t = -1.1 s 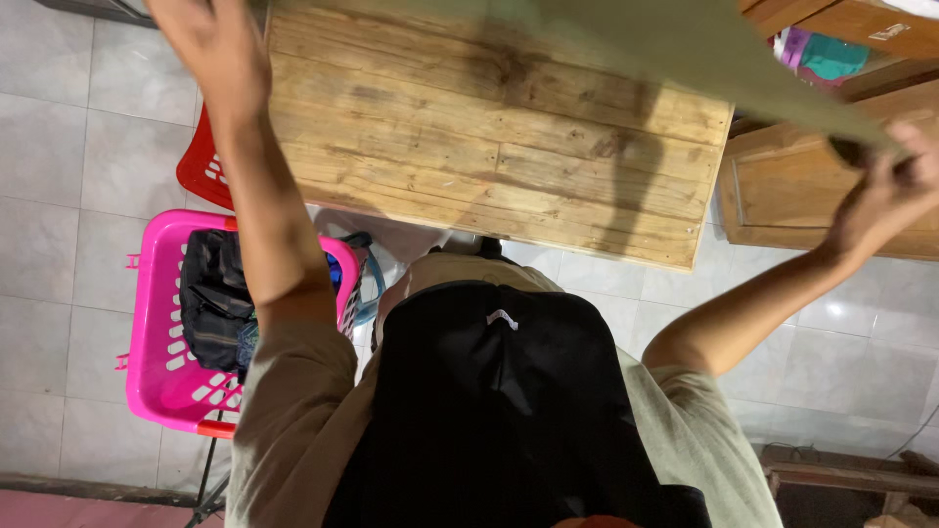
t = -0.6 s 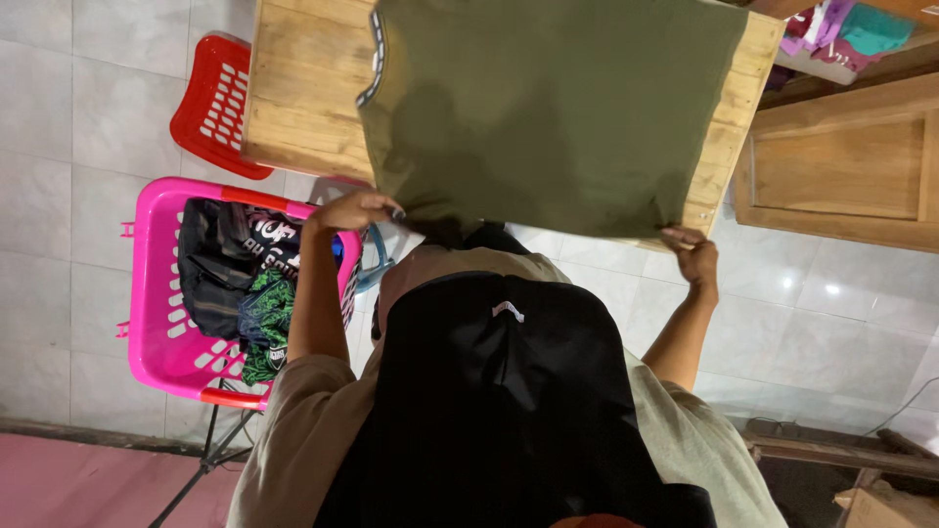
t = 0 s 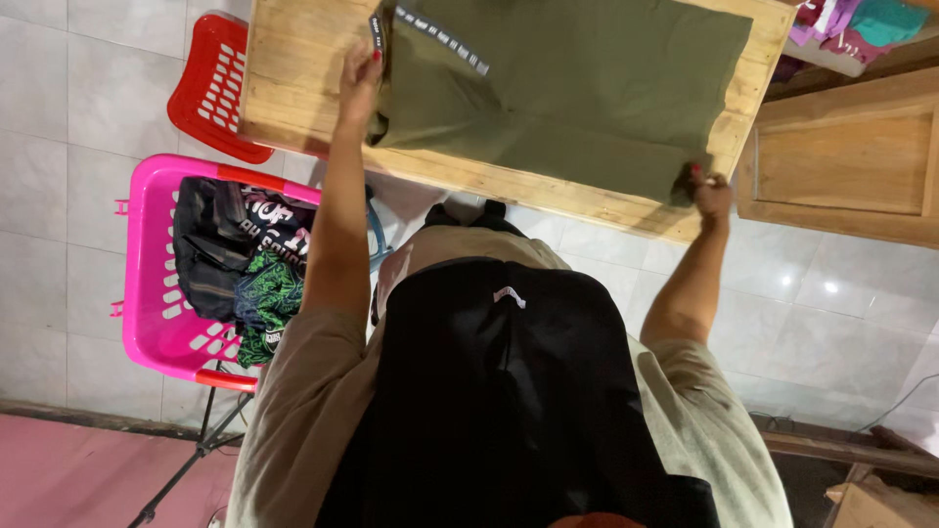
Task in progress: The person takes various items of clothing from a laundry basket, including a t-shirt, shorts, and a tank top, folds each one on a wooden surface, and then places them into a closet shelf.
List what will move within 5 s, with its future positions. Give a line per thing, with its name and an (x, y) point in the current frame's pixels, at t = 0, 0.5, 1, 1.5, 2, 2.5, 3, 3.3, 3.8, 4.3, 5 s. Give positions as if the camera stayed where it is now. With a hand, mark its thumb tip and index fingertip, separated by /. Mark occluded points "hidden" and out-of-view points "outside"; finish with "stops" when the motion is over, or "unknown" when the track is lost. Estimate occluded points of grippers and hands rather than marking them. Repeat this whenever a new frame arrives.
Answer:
olive green t-shirt: (558, 91) (547, 90) (546, 88) (549, 97) (536, 103) (536, 97) (527, 86) (510, 86) (513, 89) (520, 106) (522, 103)
left hand: (385, 61)/(378, 50) (366, 131)/(359, 119) (474, 140)/(473, 109) (418, 136)/(391, 102) (452, 150)/(435, 115) (414, 149)/(372, 114) (415, 158)/(377, 116) (405, 160)/(375, 123) (353, 93)/(366, 103) (412, 133)/(399, 96) (422, 142)/(415, 105)
right hand: (687, 161)/(692, 167) (678, 188)/(697, 182) (500, 152)/(510, 122) (637, 181)/(665, 164) (524, 168)/(539, 139) (632, 145)/(676, 141) (422, 86)/(430, 30) (414, 85)/(421, 52) (411, 145)/(400, 132) (424, 147)/(435, 113) (423, 156)/(429, 124)

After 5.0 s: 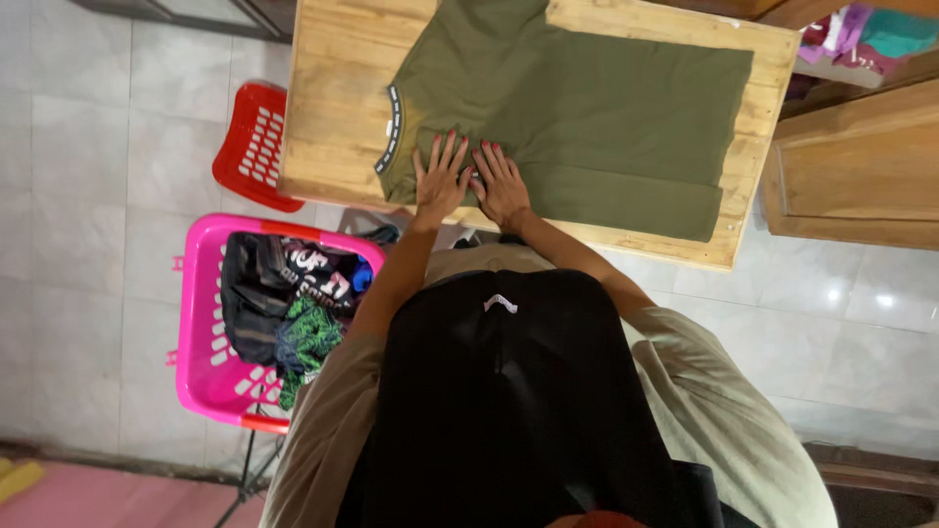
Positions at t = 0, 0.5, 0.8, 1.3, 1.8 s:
olive green t-shirt: (565, 125) (582, 129) (584, 117) (598, 127) (589, 139)
left hand: (470, 170)/(462, 136) (458, 166)/(443, 133) (461, 161)/(445, 128) (455, 115)/(442, 110) (491, 8)/outside
right hand: (472, 182)/(476, 153) (633, 188)/(656, 166) (696, 192)/(725, 174) (753, 165)/(769, 154) (743, 72)/(764, 35)

